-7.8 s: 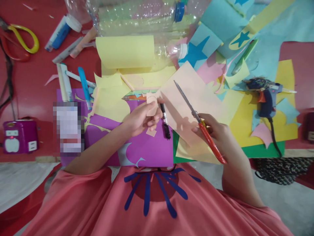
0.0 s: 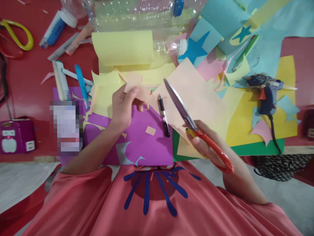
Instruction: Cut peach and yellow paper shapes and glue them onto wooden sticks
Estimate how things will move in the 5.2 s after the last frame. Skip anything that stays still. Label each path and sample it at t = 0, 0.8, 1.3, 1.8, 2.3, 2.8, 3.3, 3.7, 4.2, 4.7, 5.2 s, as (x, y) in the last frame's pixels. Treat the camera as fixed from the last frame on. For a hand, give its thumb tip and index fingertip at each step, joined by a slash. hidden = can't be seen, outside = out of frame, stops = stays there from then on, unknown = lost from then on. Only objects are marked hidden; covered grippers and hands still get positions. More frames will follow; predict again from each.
scissors with red and yellow handles: (191, 124) (209, 91) stops
small peach paper cutout: (137, 92) (130, 81) (132, 80) (164, 106) (162, 103) (168, 109) (164, 104) (165, 109) (167, 99) stops
left hand: (132, 85)/(132, 95) (120, 75)/(130, 85) (114, 69)/(127, 89) (156, 105)/(151, 118) (152, 108)/(151, 95) (156, 113)/(154, 117) (153, 104)/(156, 107) (153, 103)/(156, 103) (138, 94)/(140, 81) (142, 95)/(142, 87) (141, 96)/(143, 80)

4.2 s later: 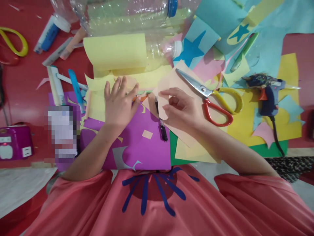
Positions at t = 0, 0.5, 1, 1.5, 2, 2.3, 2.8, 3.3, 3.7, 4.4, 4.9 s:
small peach paper cutout: (163, 102) (164, 102) (164, 101) (166, 101) (160, 112) (159, 109) (155, 114) (157, 111) (160, 112) (162, 110) (162, 110)
left hand: (135, 97)/(137, 84) (138, 98)/(138, 89) (137, 99)/(139, 83) (152, 124)/(164, 118) (154, 114)/(146, 111) (154, 111)/(144, 113) (152, 108)/(147, 104) (149, 106)/(148, 102) (148, 108)/(151, 108) (151, 115)/(155, 104) (151, 114)/(154, 104)
right hand: (158, 106)/(152, 95) (158, 105)/(154, 94) (158, 105)/(153, 93) (164, 94)/(157, 91) (154, 111)/(153, 99) (157, 108)/(162, 95) (154, 107)/(158, 116) (155, 106)/(157, 114) (150, 113)/(154, 116) (152, 109)/(157, 112) (152, 110)/(156, 113)

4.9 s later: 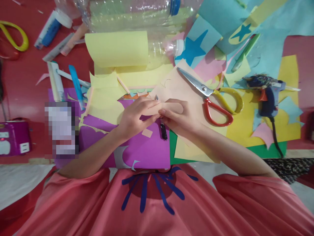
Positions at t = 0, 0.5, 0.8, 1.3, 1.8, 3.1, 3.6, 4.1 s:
small peach paper cutout: (162, 108) (162, 108) (161, 109) (160, 109) (158, 106) (157, 104) stops
left hand: (151, 113)/(155, 102) (150, 113)/(155, 102) (151, 111)/(150, 104) (152, 107)/(146, 116) (149, 106)/(143, 114) (146, 105)/(141, 113) stops
right hand: (152, 108)/(157, 112) (152, 108)/(158, 111) (151, 109)/(157, 113) (153, 107)/(156, 112) (157, 101)/(162, 109) (157, 101)/(160, 98) (249, 108)/(259, 100) unknown

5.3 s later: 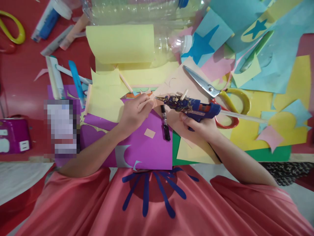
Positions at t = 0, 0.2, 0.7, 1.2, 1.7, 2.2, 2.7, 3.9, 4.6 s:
blue hot glue gun: (190, 108) (191, 108) (191, 108) (192, 109) (190, 110) (190, 112) (191, 112) hidden (274, 102)
right hand: (173, 114)/(178, 120) (172, 114)/(177, 119) (170, 114)/(180, 121) (169, 113)/(179, 120) (169, 114)/(179, 121) (169, 113)/(169, 117) (167, 113)/(169, 117) unknown

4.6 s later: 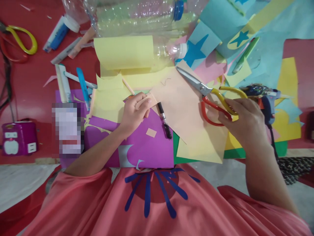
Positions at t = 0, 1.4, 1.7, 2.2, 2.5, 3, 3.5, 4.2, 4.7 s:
small peach paper cutout: (152, 100) (153, 97) (156, 99) (159, 103) (159, 104) (162, 108) (161, 108) (162, 109) (165, 113)
left hand: (147, 98)/(140, 109) (147, 94)/(142, 107) (152, 99)/(139, 108) (154, 102)/(142, 106) (155, 103)/(141, 109) (158, 106)/(144, 111) (158, 107)/(144, 112) (157, 105)/(152, 105) (157, 106)/(151, 106)
right hand: (213, 109)/(213, 100) (173, 101)/(181, 109) (181, 98)/(180, 107) (164, 104)/(163, 100) (164, 104)/(160, 104) (161, 105)/(156, 107) (161, 106)/(157, 107) (164, 105)/(158, 106) (160, 107)/(156, 107)

